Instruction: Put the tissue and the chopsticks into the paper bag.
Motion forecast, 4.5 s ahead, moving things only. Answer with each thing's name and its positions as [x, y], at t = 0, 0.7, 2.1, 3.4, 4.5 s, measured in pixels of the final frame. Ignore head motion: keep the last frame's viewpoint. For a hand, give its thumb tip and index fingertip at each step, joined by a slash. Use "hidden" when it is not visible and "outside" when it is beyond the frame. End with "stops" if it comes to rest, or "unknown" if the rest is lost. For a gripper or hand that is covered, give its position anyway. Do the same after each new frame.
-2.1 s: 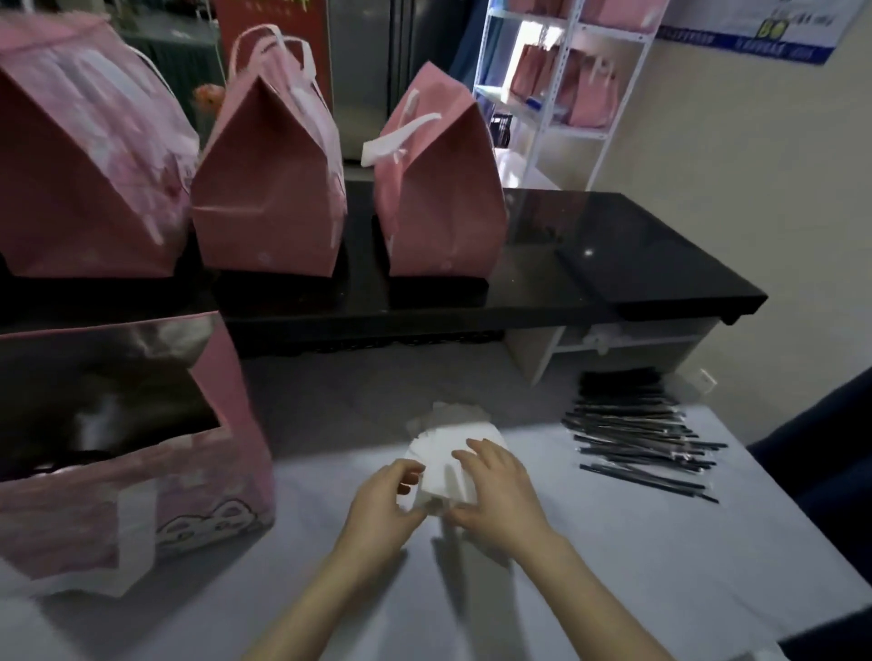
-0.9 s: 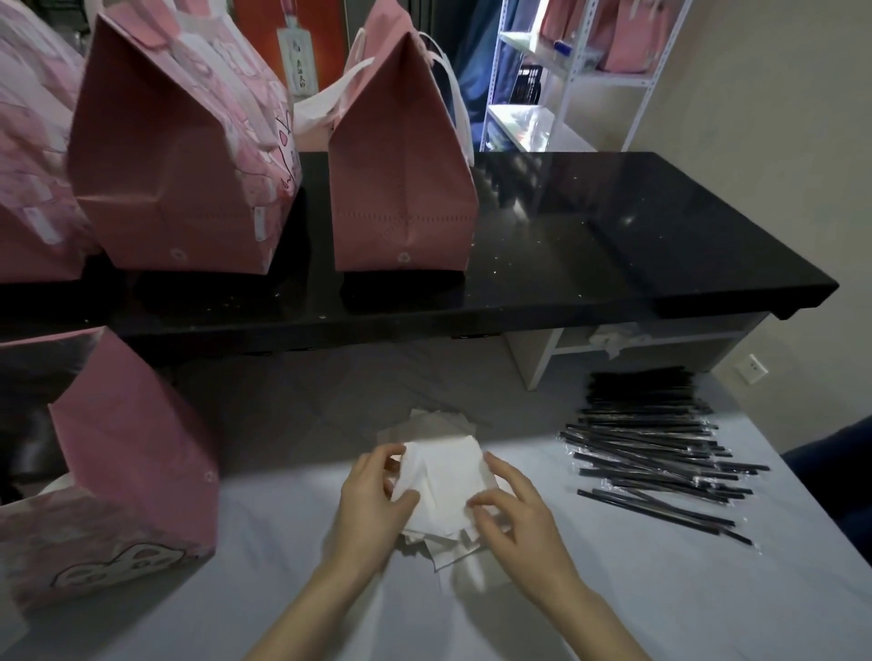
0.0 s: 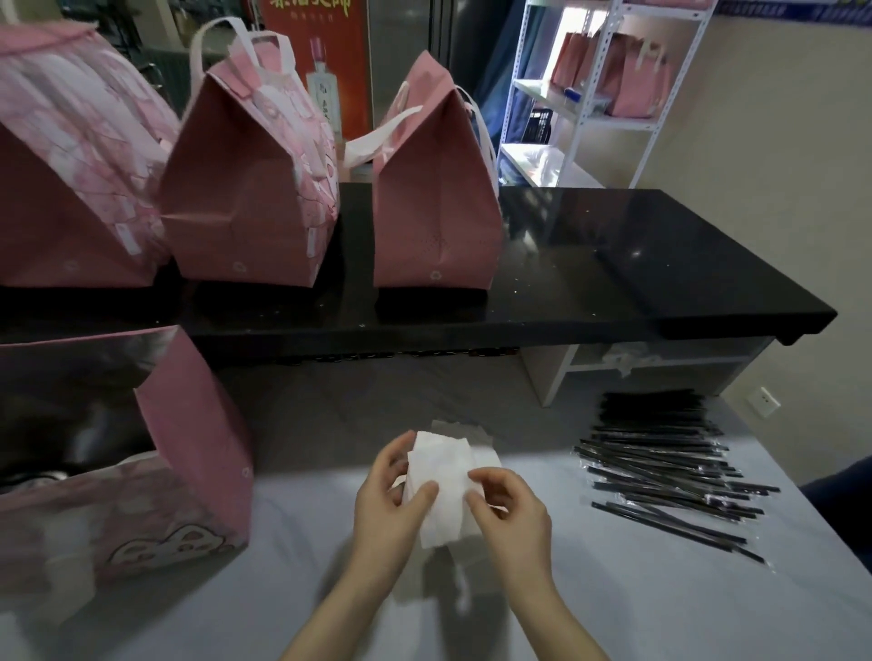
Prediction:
white tissue: [441, 487] [111, 444] [55, 465] stops
wrapped black chopsticks: hidden hidden hidden [650, 494] [625, 484]
left hand: [430, 485]/[419, 439] [7, 480]/outside [133, 463]/[132, 424] [614, 505]/[621, 490] [597, 474]/[603, 462]
right hand: [469, 497]/[468, 480] [87, 429]/[72, 400] [297, 435]/[286, 424] [678, 513]/[679, 503] [648, 500]/[645, 486]

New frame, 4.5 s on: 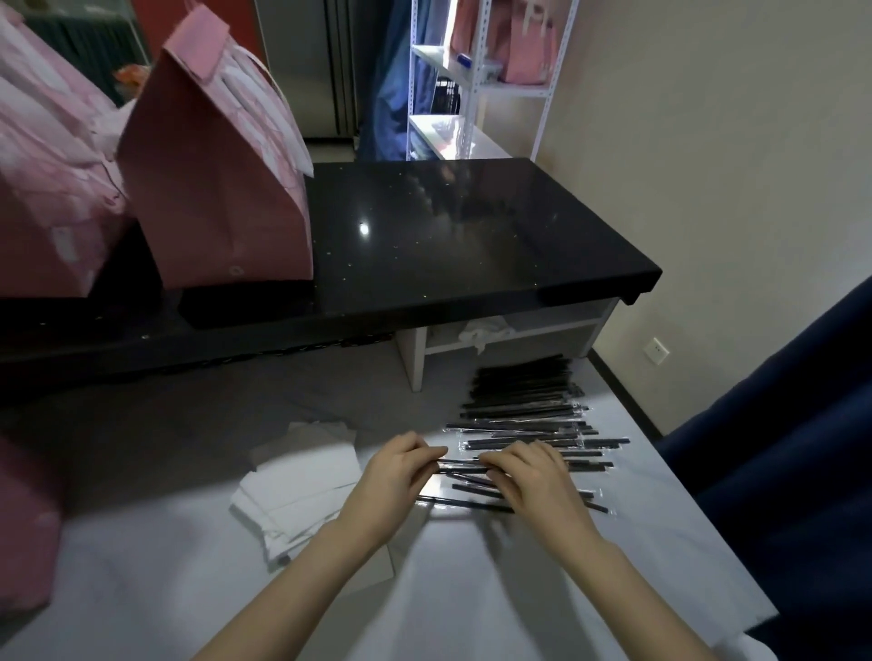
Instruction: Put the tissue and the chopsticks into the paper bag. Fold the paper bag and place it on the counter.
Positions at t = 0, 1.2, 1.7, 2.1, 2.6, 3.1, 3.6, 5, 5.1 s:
wrapped black chopsticks: [466, 463] outside outside outside hidden hidden hidden hidden hidden
pink paper bag with cat print: [27, 525] [27, 525] [27, 525] [12, 514] [22, 500] [32, 498] [49, 522] stops
left hand: [436, 459]/[444, 444] outside outside outside outside outside outside outside outside
right hand: [490, 475]/[486, 462] outside outside outside outside outside outside outside outside

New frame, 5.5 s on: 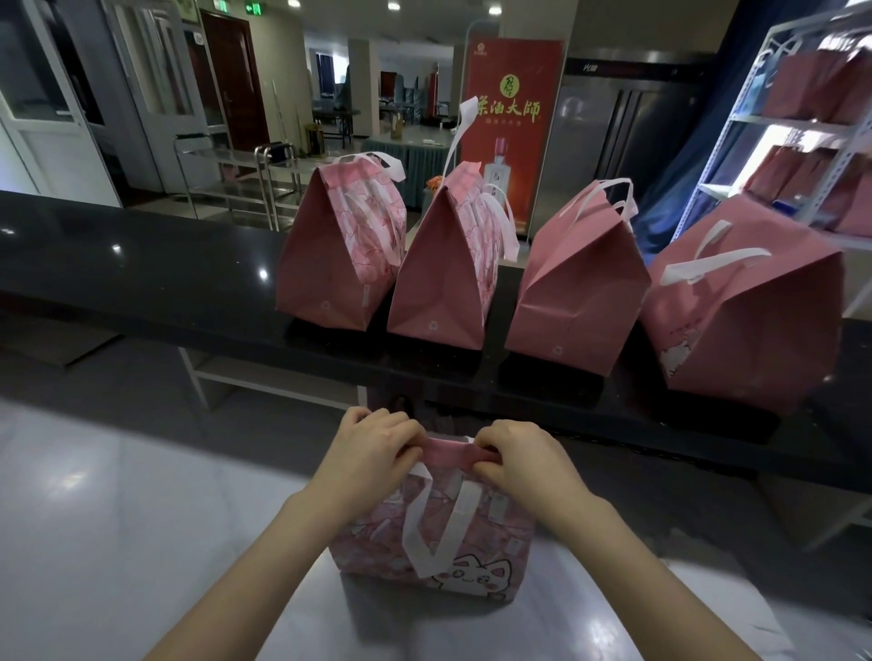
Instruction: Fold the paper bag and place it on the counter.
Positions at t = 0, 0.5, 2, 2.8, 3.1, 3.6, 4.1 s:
pink paper bag with cat print: [436, 518] [434, 519] [306, 537] [103, 302] [153, 245] [221, 240] [234, 234]
left hand: [424, 443]/[425, 444] [396, 450]/[393, 441] [301, 652]/[242, 585] [85, 391]/outside [127, 291]/[78, 233] [193, 263]/[165, 219] [204, 262]/[177, 216]
right hand: [468, 456]/[470, 449] [471, 459]/[473, 456] [342, 634]/[348, 523] [134, 402]/[152, 291] [150, 308]/[177, 227] [220, 283]/[242, 221] [232, 276]/[251, 216]

